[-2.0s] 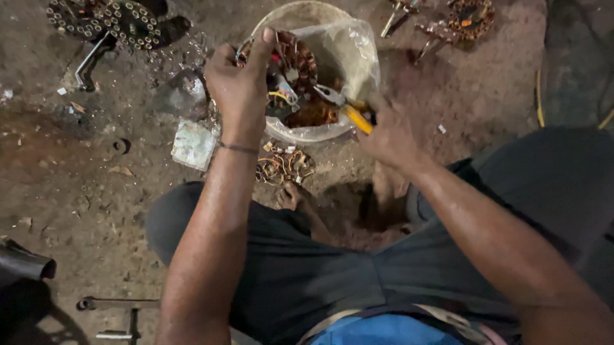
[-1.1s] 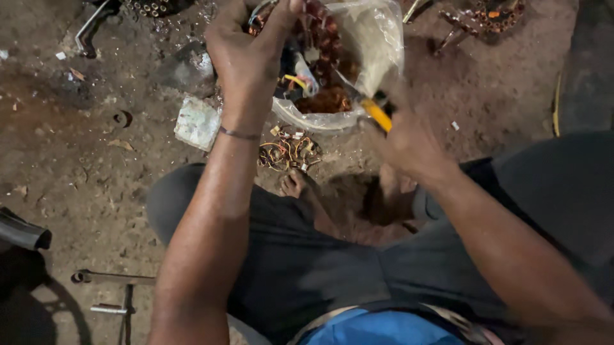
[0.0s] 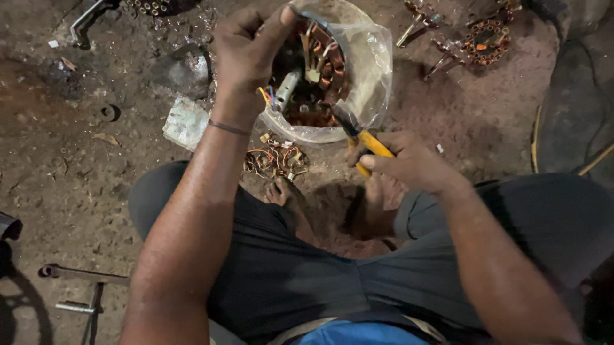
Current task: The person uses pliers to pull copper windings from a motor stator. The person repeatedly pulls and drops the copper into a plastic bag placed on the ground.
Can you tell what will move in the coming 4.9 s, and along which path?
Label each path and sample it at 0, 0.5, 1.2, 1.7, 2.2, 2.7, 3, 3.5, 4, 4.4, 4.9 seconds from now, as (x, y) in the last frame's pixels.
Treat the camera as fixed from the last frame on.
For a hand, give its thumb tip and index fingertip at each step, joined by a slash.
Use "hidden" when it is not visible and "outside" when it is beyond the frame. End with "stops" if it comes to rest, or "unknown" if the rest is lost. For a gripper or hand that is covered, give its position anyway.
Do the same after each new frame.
motor stator with copper windings: (305, 59) (315, 88) (311, 56) (307, 60) (327, 59) (316, 56) (298, 59) (298, 57) (294, 57) (310, 49) (325, 53)
yellow-handled pliers: (359, 137) (353, 156) (362, 104) (364, 101) (386, 102) (376, 109) (367, 103) (380, 101) (362, 98) (368, 98) (380, 101)
left hand: (288, 13)/(280, 36) (336, 82)/(321, 61) (305, 23)/(289, 49) (283, 20)/(291, 27) (293, 22)/(314, 42) (287, 20)/(294, 46) (280, 24)/(280, 44) (267, 19)/(272, 49) (279, 27)/(272, 50) (318, 37)/(292, 62) (340, 52)/(314, 44)
right hand: (366, 162)/(354, 156) (372, 171)/(367, 178) (367, 120)/(368, 108) (369, 111)/(384, 97) (369, 117)/(378, 102) (367, 132)/(377, 114) (363, 133)/(367, 124) (394, 135)/(393, 121) (371, 129)/(375, 101) (369, 124)/(372, 108) (390, 113)/(392, 100)

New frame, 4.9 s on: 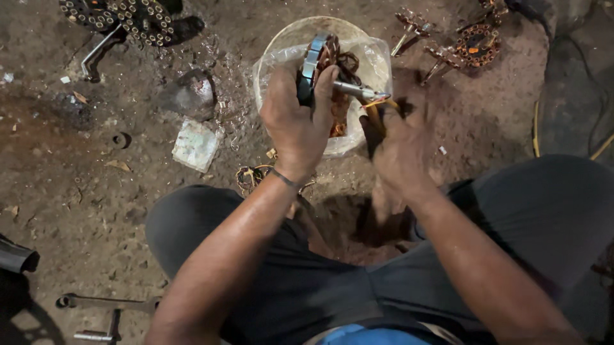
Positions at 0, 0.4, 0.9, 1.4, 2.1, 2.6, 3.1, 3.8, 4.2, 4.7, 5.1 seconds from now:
motor stator with copper windings: (317, 72) (283, 68) (288, 65) (245, 51) (264, 54) hidden hidden (307, 87) (335, 105) (345, 83) (359, 88)
yellow-handled pliers: (372, 113) (350, 109) (352, 125) (355, 128) (339, 139) (319, 112) (346, 134) (409, 183) (382, 173) (397, 155) (384, 140)
clump of copper winding: hidden (337, 70) (334, 63) (347, 84) hidden hidden hidden hidden hidden hidden hidden
left hand: (331, 71)/(305, 64) (249, 44)/(257, 65) (237, 38)/(277, 29) (221, 20)/(215, 38) (231, 31)/(237, 39) (335, 105)/(332, 105) (385, 150)/(380, 145) (272, 56)/(271, 69) (300, 76)/(299, 96) (314, 66)/(307, 78) (350, 67)/(337, 61)
right hand: (383, 124)/(385, 112) (356, 137)/(352, 138) (373, 148)/(374, 167) (355, 157)/(359, 169) (353, 163)/(342, 151) (299, 165)/(294, 173) (372, 234)/(360, 235) (412, 244)/(384, 200) (398, 236)/(371, 199) (413, 179)/(394, 191) (378, 167)/(383, 167)

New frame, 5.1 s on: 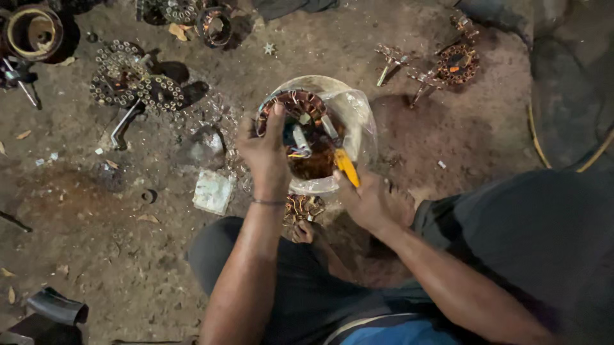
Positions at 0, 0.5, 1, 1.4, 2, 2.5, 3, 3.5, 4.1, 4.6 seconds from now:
motor stator with copper windings: (293, 121) (273, 122) (266, 123) (257, 125) (270, 129) (274, 128) (268, 127) (260, 127) (284, 127) (277, 124)
yellow-handled pliers: (340, 153) (332, 161) (355, 187) (362, 146) (352, 142) (338, 145) (348, 139) (347, 144) (339, 145) (332, 145)
left hand: (279, 108)/(272, 104) (251, 106)/(256, 108) (242, 102)/(243, 117) (234, 107)/(236, 111) (235, 113)/(254, 108) (242, 110)/(258, 113) (238, 111)/(245, 114) (238, 108)/(238, 113) (290, 118)/(273, 121) (240, 117)/(253, 116)
right hand: (337, 177)/(345, 176) (332, 186)/(341, 187) (348, 208)/(356, 210) (369, 169)/(373, 160) (375, 176)/(368, 166) (346, 170)/(335, 161) (349, 162)/(352, 161) (359, 168)/(354, 146) (347, 168)/(353, 148) (334, 168)/(332, 169)

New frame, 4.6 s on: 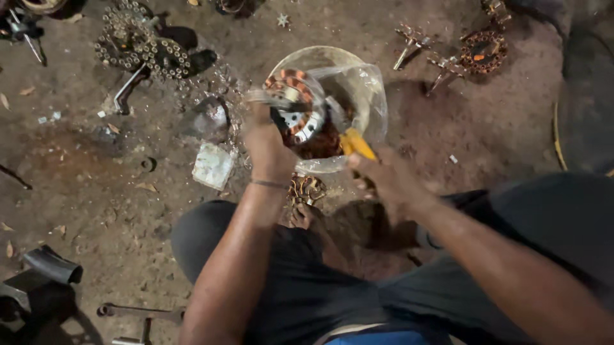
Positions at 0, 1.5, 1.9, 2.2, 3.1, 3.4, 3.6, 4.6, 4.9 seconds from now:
motor stator with copper windings: (295, 105) (292, 117) (244, 97) (225, 94) (277, 100) (290, 104) (294, 105) (306, 108) (302, 107)
yellow-handled pliers: (349, 134) (356, 134) (364, 132) (371, 124) (369, 123) (345, 148) (349, 145) (348, 155) (351, 136)
left hand: (257, 93)/(271, 94) (277, 94)/(270, 115) (219, 81)/(224, 93) (184, 78)/(195, 85) (257, 83)/(255, 95) (276, 89)/(270, 97) (282, 92)/(272, 96) (291, 94)/(283, 88) (298, 94)/(293, 97)
right hand: (349, 158)/(346, 159) (361, 160)/(366, 141) (363, 155)/(368, 138) (375, 146)/(383, 133) (376, 156)/(373, 138) (364, 165)/(343, 166) (375, 153)/(346, 164) (344, 190)/(335, 183) (356, 162)/(353, 140)

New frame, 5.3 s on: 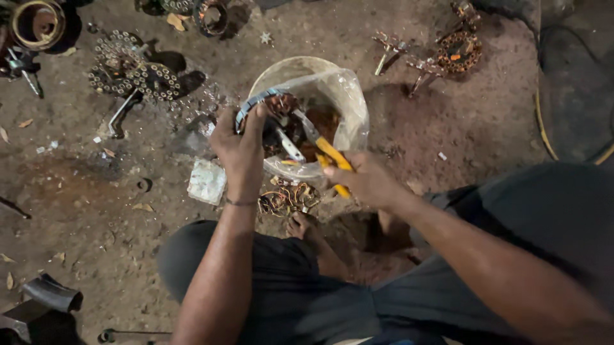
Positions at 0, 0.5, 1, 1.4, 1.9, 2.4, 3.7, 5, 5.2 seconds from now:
motor stator with copper windings: (268, 118) (274, 123) (264, 140) (284, 155) (289, 156) (279, 135) (280, 147) (279, 142) (281, 140)
yellow-handled pliers: (323, 148) (327, 158) (330, 177) (335, 179) (343, 178) (323, 194) (337, 166) (343, 168) (345, 164)
left hand: (260, 106)/(249, 124) (264, 122)/(253, 123) (210, 123)/(267, 113) (295, 121)/(300, 122) (297, 118)/(297, 124) (256, 111)/(256, 95) (271, 112)/(285, 112) (272, 105)/(273, 114) (270, 106)/(268, 118)
right hand: (327, 173)/(323, 171) (349, 168)/(324, 174) (338, 202)/(333, 180) (340, 200)/(352, 192) (345, 194)/(356, 188) (323, 235)/(320, 227) (349, 190)/(341, 166) (347, 192)/(350, 177) (348, 187)/(347, 177)

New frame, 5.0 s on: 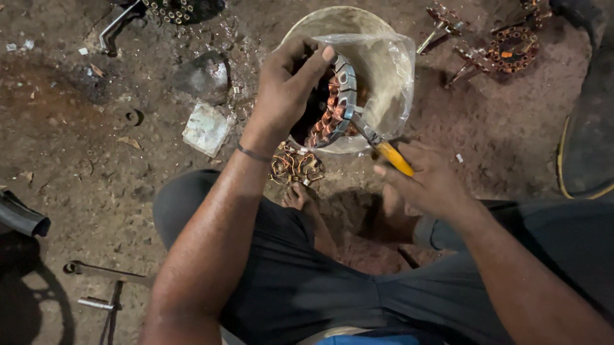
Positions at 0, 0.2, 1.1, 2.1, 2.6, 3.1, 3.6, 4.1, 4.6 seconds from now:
motor stator with copper windings: (324, 98) (326, 96) (332, 84) (331, 80) (325, 81) (327, 77) (333, 80) (321, 81) (317, 92)
yellow-handled pliers: (381, 145) (384, 141) (386, 110) (382, 147) (380, 145) (372, 141) (380, 138) (374, 116) (389, 125)
left hand: (331, 50)/(325, 62) (327, 52)/(317, 65) (344, 60)/(315, 69) (342, 64)/(313, 53) (308, 31)/(297, 61) (314, 43)/(299, 62) (338, 57)/(302, 74) (328, 52)/(299, 73) (294, 41)/(285, 73)
right hand: (379, 172)/(384, 157) (381, 167)/(381, 156) (391, 147)/(396, 119) (409, 161)/(403, 184) (392, 181)/(371, 175) (388, 171)/(361, 168) (394, 153)/(387, 175) (376, 143)/(385, 110) (385, 157)/(377, 143)

